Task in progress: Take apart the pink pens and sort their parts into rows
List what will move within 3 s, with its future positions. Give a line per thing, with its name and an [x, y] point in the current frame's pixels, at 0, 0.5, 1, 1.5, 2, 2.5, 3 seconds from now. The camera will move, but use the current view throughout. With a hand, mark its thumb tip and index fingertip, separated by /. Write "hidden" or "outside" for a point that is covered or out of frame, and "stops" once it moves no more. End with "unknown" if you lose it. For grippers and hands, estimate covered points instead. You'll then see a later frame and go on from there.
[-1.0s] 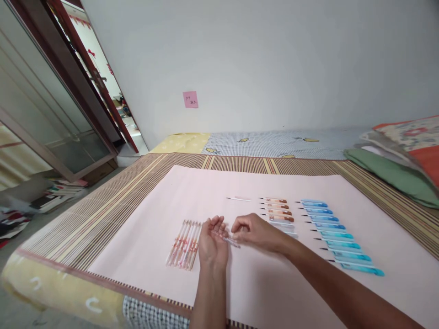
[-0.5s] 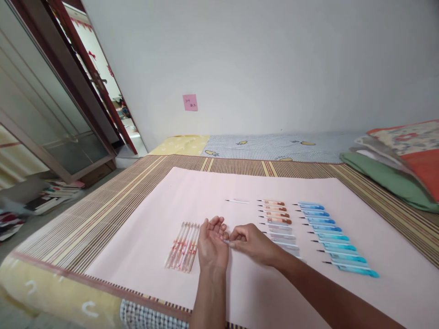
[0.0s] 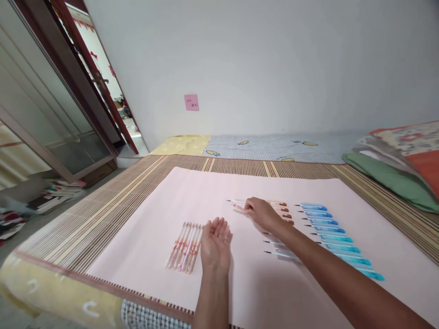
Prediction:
pink patterned pen barrel: [241, 211] [242, 206] [243, 204] stops
left hand: [210, 220]/[218, 219] [216, 222]/[220, 220] [218, 223]/[221, 221] [221, 223]/[223, 222] [223, 224]/[226, 223] stops
right hand: [246, 211]/[247, 215] [249, 204]/[248, 206] [249, 202]/[249, 204] [251, 202]/[250, 203] [249, 202]/[249, 203] [246, 202]/[245, 200] [242, 202]/[243, 202]

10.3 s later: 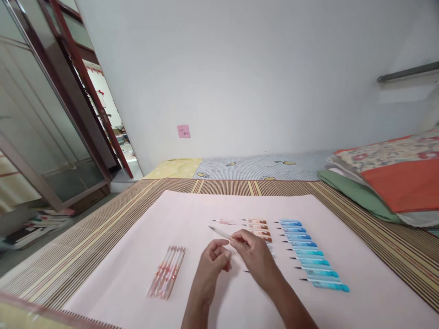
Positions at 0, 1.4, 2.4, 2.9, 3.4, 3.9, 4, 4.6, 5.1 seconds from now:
pink patterned pen barrel: [232, 239] [247, 236] [244, 237] [244, 237] [245, 238] [245, 237] [247, 238] [252, 233] [255, 232]
left hand: [233, 251]/[231, 245] [224, 240]/[228, 238] [230, 247]/[227, 246] [226, 247]/[225, 245] [226, 246]/[227, 248] [223, 247]/[224, 248] [222, 247]/[223, 247] [216, 245]/[217, 244] [215, 245]/[215, 245]
right hand: [232, 243]/[231, 249] [237, 233]/[236, 242] [235, 235]/[237, 245] [234, 237]/[235, 245] [234, 237]/[234, 244] [248, 228]/[237, 238] [248, 228]/[239, 237] [248, 229]/[248, 235] [253, 228]/[252, 232]

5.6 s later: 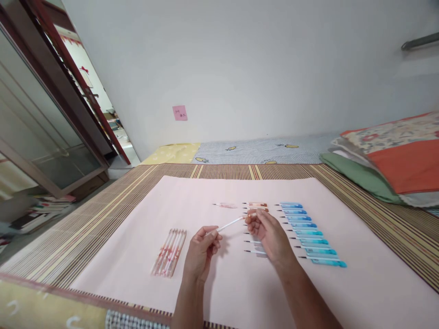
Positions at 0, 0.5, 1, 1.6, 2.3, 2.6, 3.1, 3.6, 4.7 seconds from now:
pink patterned pen barrel: [254, 215] [245, 216] [209, 251] [236, 263] [230, 260] [226, 261] [222, 262] [220, 261] [217, 255]
white pen refill with dark tip: [228, 226] [215, 220] [205, 216] [233, 224] [225, 219] [222, 225] [225, 213] [218, 230] [228, 204]
left hand: [218, 231]/[217, 230] [212, 227]/[210, 224] [201, 225]/[200, 221] [226, 230]/[228, 229] [218, 228]/[221, 225] [216, 227]/[218, 229] [218, 228]/[217, 227] [217, 230]/[215, 227] [207, 226]/[207, 226]
right hand: [256, 209]/[249, 213] [248, 214]/[245, 215] [204, 248]/[212, 251] [242, 213]/[240, 214] [237, 215]/[241, 219] [231, 234]/[227, 234] [236, 218]/[234, 222] [225, 232]/[225, 236] [233, 213]/[231, 212]

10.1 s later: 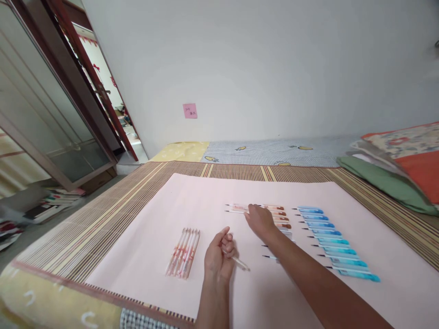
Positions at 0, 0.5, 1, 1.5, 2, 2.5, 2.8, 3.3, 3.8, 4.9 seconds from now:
pink patterned pen barrel: [239, 261] [240, 262] [239, 262] [233, 255] [231, 249] [239, 223] [238, 214] stops
left hand: [227, 229]/[227, 230] [229, 229]/[227, 232] [227, 230]/[228, 230] [207, 224]/[220, 224] [206, 225]/[218, 224] [209, 229]/[214, 226] [213, 230]/[217, 227] [214, 230]/[217, 228] stops
right hand: [247, 212]/[250, 211] [241, 212]/[241, 209] [241, 210]/[241, 210] [236, 220]/[237, 225] [227, 253]/[230, 254] [247, 225]/[242, 225] [246, 215]/[243, 215] [244, 212]/[242, 214] [247, 212]/[243, 212] [247, 210]/[244, 212]

